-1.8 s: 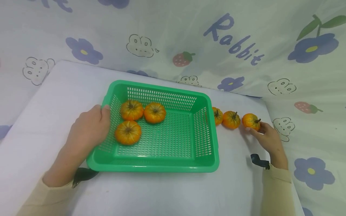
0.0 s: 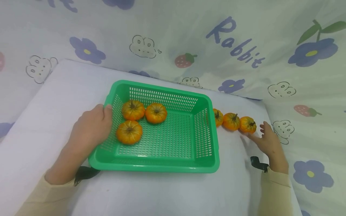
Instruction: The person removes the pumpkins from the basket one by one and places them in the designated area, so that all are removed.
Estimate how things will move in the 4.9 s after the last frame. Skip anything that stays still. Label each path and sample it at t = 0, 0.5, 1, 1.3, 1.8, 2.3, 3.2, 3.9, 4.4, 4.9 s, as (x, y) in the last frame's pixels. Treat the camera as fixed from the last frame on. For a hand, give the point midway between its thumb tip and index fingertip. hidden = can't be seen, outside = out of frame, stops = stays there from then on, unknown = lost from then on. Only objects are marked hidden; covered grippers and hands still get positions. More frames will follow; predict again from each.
small orange pumpkin: (156, 113) (156, 113) (156, 113) (156, 113) (154, 115) (154, 116) (154, 117) (154, 117) (154, 118) (153, 121)
right hand: (254, 127) (248, 109) (193, 98) (162, 104) (153, 114) (153, 117) (153, 115) (154, 116) (155, 117) (154, 122)

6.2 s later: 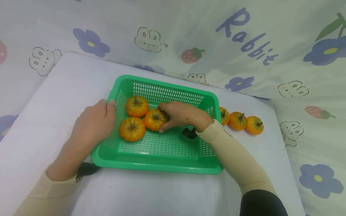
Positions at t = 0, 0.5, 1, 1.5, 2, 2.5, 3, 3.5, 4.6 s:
small orange pumpkin: (156, 120) (155, 121) (155, 120) (157, 121) (157, 118) (158, 122) (172, 124) (204, 125) (228, 136)
right hand: (154, 120) (153, 121) (154, 121) (155, 121) (156, 119) (157, 125) (172, 127) (204, 127) (225, 138)

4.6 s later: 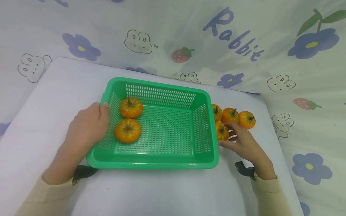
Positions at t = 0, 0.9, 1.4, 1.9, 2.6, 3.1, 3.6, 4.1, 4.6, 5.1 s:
right hand: (219, 134) (217, 133) (218, 133) (221, 126) (173, 121) (138, 127) (128, 130) (130, 132) (131, 136) (130, 137)

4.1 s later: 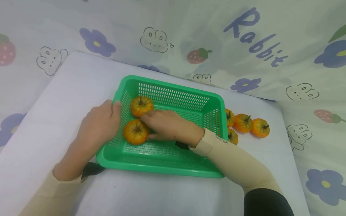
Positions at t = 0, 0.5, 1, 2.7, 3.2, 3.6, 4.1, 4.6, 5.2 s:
small orange pumpkin: (136, 132) (136, 132) (136, 133) (136, 134) (137, 134) (137, 132) (136, 129) (136, 128) (138, 125)
right hand: (140, 132) (141, 136) (140, 137) (135, 138) (136, 137) (133, 133) (133, 130) (133, 129) (134, 126)

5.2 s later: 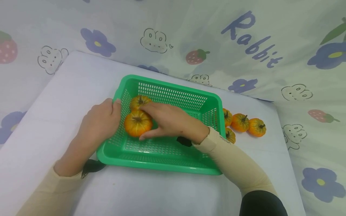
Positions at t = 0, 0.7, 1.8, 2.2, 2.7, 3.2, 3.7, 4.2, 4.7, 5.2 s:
small orange pumpkin: (138, 124) (156, 122) (251, 128) (257, 136) (254, 138) (249, 140) (247, 140) (247, 140) stops
right hand: (135, 124) (154, 124) (247, 130) (254, 138) (252, 141) (247, 141) (244, 141) unknown

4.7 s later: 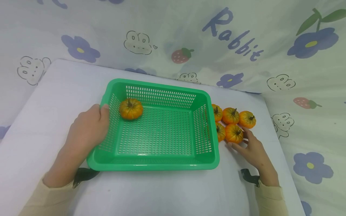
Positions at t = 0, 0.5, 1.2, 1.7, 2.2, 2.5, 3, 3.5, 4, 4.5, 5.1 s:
right hand: (233, 135) (237, 134) (212, 110) (159, 100) (130, 106) (127, 111) (126, 112) (127, 113) (129, 113) stops

